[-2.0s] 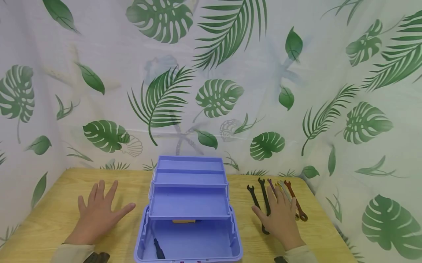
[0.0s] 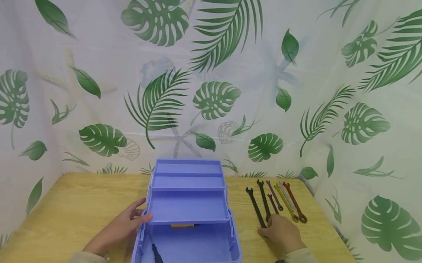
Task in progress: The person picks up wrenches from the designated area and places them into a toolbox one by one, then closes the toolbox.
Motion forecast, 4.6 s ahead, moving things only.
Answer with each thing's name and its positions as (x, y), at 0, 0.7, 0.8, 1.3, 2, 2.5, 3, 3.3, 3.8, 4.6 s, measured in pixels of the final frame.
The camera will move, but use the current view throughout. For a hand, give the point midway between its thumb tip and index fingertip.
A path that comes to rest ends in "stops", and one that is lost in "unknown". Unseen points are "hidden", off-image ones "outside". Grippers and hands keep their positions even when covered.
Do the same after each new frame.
large black wrench: (257, 210) (256, 209) (257, 209) (259, 208) (260, 212) (257, 211) (256, 211) (257, 211) (257, 208) (255, 186)
right hand: (267, 223) (266, 224) (268, 224) (267, 216) (271, 223) (267, 221) (267, 221) (267, 221) (268, 218) (268, 193)

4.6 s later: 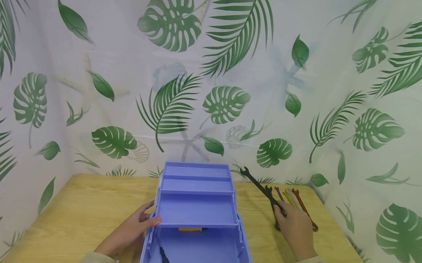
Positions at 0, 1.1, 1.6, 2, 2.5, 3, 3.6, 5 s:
large black wrench: (263, 190) (243, 201) (237, 204) (235, 208) (228, 211) (219, 213) (207, 216) (196, 219)
right hand: (276, 198) (259, 202) (256, 203) (254, 206) (250, 207) (244, 207) (231, 208) (220, 212)

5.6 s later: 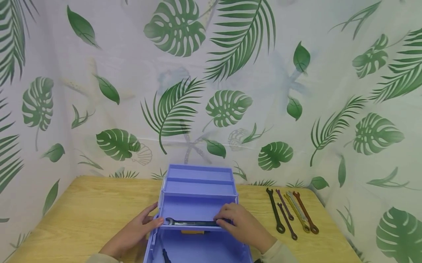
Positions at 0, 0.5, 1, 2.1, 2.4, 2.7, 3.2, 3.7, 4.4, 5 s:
right hand: (222, 213) (244, 204) (262, 200) (279, 214) (278, 220) (279, 222) (279, 221) (278, 221) (281, 218) (278, 212)

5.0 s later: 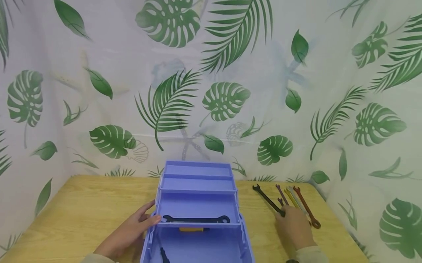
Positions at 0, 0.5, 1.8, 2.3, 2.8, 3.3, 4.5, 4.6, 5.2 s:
black wrench: (271, 203) (267, 205) (268, 207) (264, 205) (261, 204) (260, 194) (242, 186) (239, 189) (230, 195)
right hand: (279, 209) (277, 213) (277, 214) (276, 214) (274, 212) (274, 202) (262, 192) (260, 194) (254, 197)

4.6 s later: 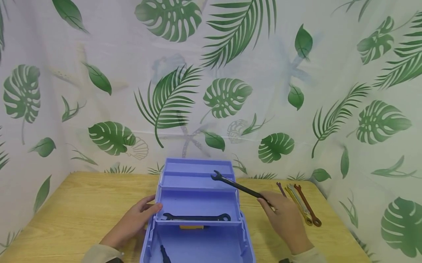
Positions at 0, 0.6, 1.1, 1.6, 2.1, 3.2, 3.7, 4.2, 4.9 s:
black wrench: (241, 188) (232, 195) (229, 200) (227, 202) (224, 205) (201, 205) (197, 207) stops
right hand: (261, 192) (254, 196) (251, 197) (251, 198) (247, 200) (225, 197) (220, 200) (226, 196) (270, 190)

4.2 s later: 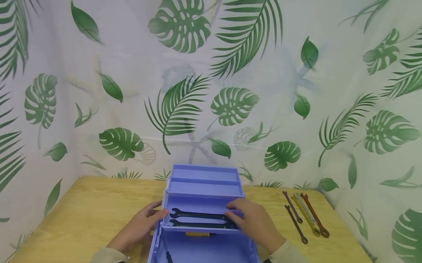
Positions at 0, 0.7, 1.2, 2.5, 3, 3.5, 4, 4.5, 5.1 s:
right hand: (232, 203) (276, 198) (274, 201) (282, 204) (292, 224) unknown

